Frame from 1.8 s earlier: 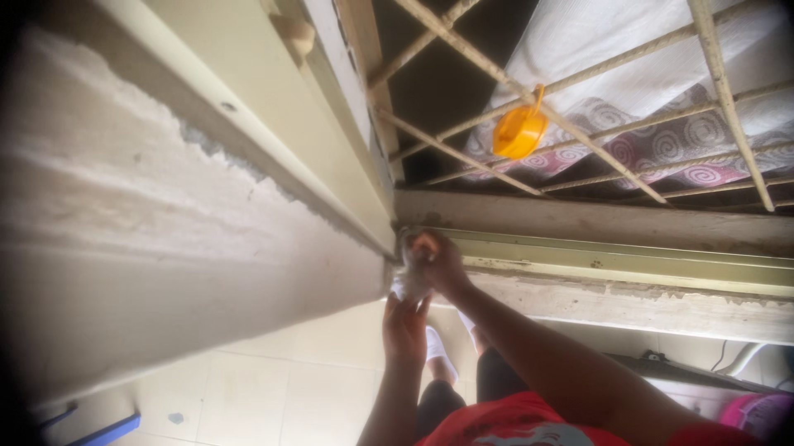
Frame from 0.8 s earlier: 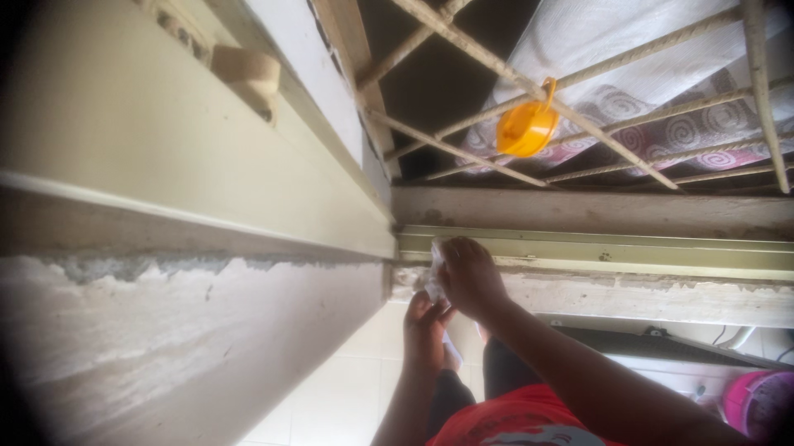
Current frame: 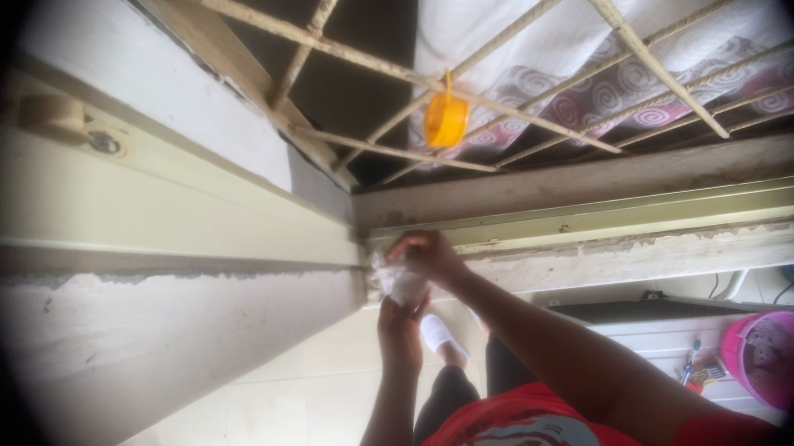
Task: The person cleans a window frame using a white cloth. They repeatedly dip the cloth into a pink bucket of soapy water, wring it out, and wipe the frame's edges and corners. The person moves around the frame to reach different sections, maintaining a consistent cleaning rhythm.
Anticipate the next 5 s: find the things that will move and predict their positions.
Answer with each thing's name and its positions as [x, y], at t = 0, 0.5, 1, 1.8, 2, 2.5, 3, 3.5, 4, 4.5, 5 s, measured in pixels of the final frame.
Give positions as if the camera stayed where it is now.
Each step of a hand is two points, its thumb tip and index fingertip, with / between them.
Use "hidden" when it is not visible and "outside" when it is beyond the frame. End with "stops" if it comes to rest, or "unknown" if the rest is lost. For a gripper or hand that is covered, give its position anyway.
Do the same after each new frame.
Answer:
white cloth: [401, 280] [443, 292] [515, 339] outside outside outside [672, 328] [677, 336] [688, 348] [674, 343] [680, 331]
left hand: [409, 301]/[407, 286] [448, 314]/[418, 274] [500, 340]/[501, 318] outside/[699, 445] outside [786, 412]/[778, 400] [676, 345]/[647, 319] [654, 321]/[649, 323] [718, 346]/[689, 330] [672, 362]/[656, 350] [683, 339]/[669, 328]
right hand: [410, 260]/[395, 259] [457, 280]/[448, 276] [533, 345]/[528, 320] outside outside outside [667, 336]/[684, 312] [701, 351]/[702, 344] [687, 326]/[671, 324] [687, 321]/[680, 315] [707, 315]/[693, 317]

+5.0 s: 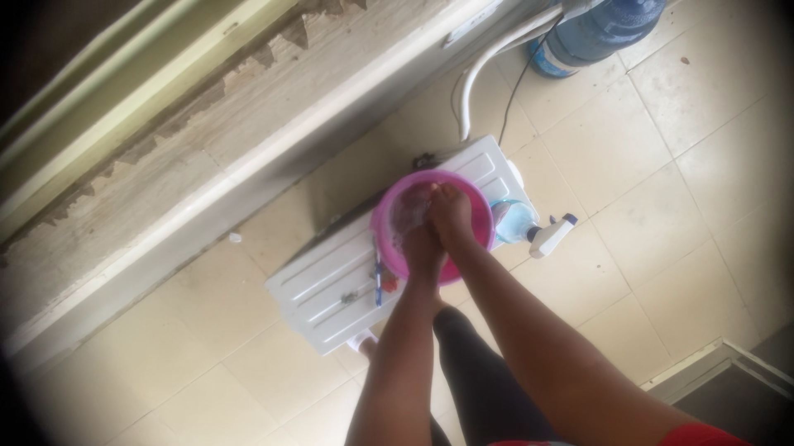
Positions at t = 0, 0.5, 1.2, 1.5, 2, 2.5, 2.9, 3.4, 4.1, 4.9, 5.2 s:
white cloth: [428, 216] [440, 199] [380, 58] outside [374, 4] [374, 10] outside [366, 8] [365, 18] [363, 14] [347, 4]
left hand: [441, 219]/[429, 212] [453, 219]/[444, 202] [212, 234]/[189, 178] [169, 219]/[146, 174] [184, 213]/[167, 165] [190, 212]/[176, 167] [189, 208]/[165, 161] [192, 206]/[179, 153] [185, 207]/[158, 160] [174, 201]/[154, 155] [170, 198]/[151, 156]
right hand: [434, 188]/[429, 195] [428, 209]/[449, 182] [363, 36]/[405, 18] outside [386, 13]/outside outside/[388, 5] [368, 3]/outside outside [389, 18]/outside outside [351, 4]/outside

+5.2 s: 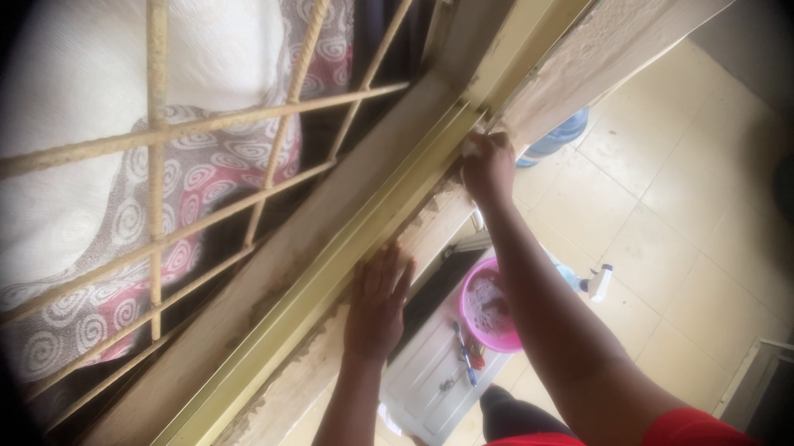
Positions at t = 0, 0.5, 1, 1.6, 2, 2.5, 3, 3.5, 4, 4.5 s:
white cloth: [471, 149] [471, 139] [463, 169] [476, 184] [474, 181] [485, 142] [506, 175] [549, 236] [530, 283] [526, 295]
left hand: [391, 288]/[412, 257] [394, 290]/[410, 258] [390, 291]/[410, 257] [384, 288]/[411, 254] [394, 288]/[411, 254] [399, 286]/[410, 252] [402, 283]/[415, 253] [413, 281]/[423, 244] [420, 272]/[428, 236] [419, 273]/[425, 235]
right hand: [476, 148]/[465, 136] [449, 157]/[477, 133] [472, 126]/[496, 102] [473, 131]/[501, 99] [470, 127]/[498, 99] [486, 155]/[486, 135] [520, 159]/[503, 138] [564, 219]/[536, 194] [513, 271]/[517, 262] [514, 296]/[518, 288]

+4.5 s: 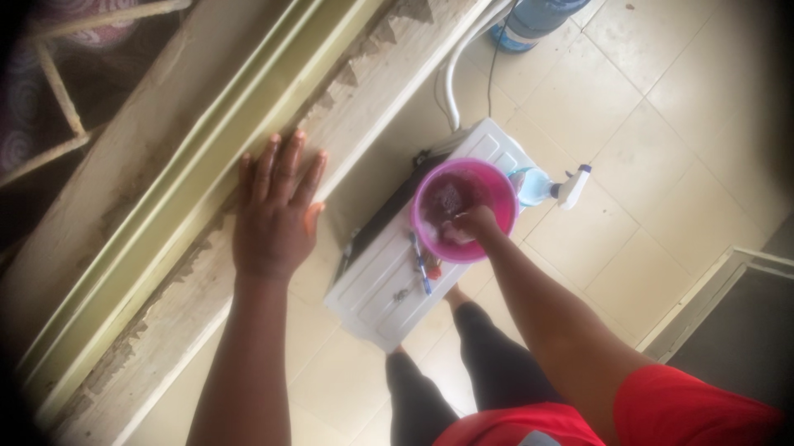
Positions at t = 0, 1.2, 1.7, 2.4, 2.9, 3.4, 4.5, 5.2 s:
red-handled paintbrush: [432, 265] [446, 266] [455, 266] [482, 190] [473, 82] [488, 36] [457, 8] [472, 15]
left hand: [319, 199]/[323, 148] [341, 185]/[346, 134] [341, 178]/[348, 130] [335, 216]/[341, 172] [341, 218]/[342, 172] [336, 216]/[345, 175] [340, 218]/[352, 177] [342, 216]/[354, 176]
right hand: [451, 231]/[458, 222] [448, 274]/[455, 270] [463, 275]/[469, 276] [489, 149]/[487, 163] [458, 50]/[451, 45] outside/[480, 14] [441, 5]/[459, 5] outside

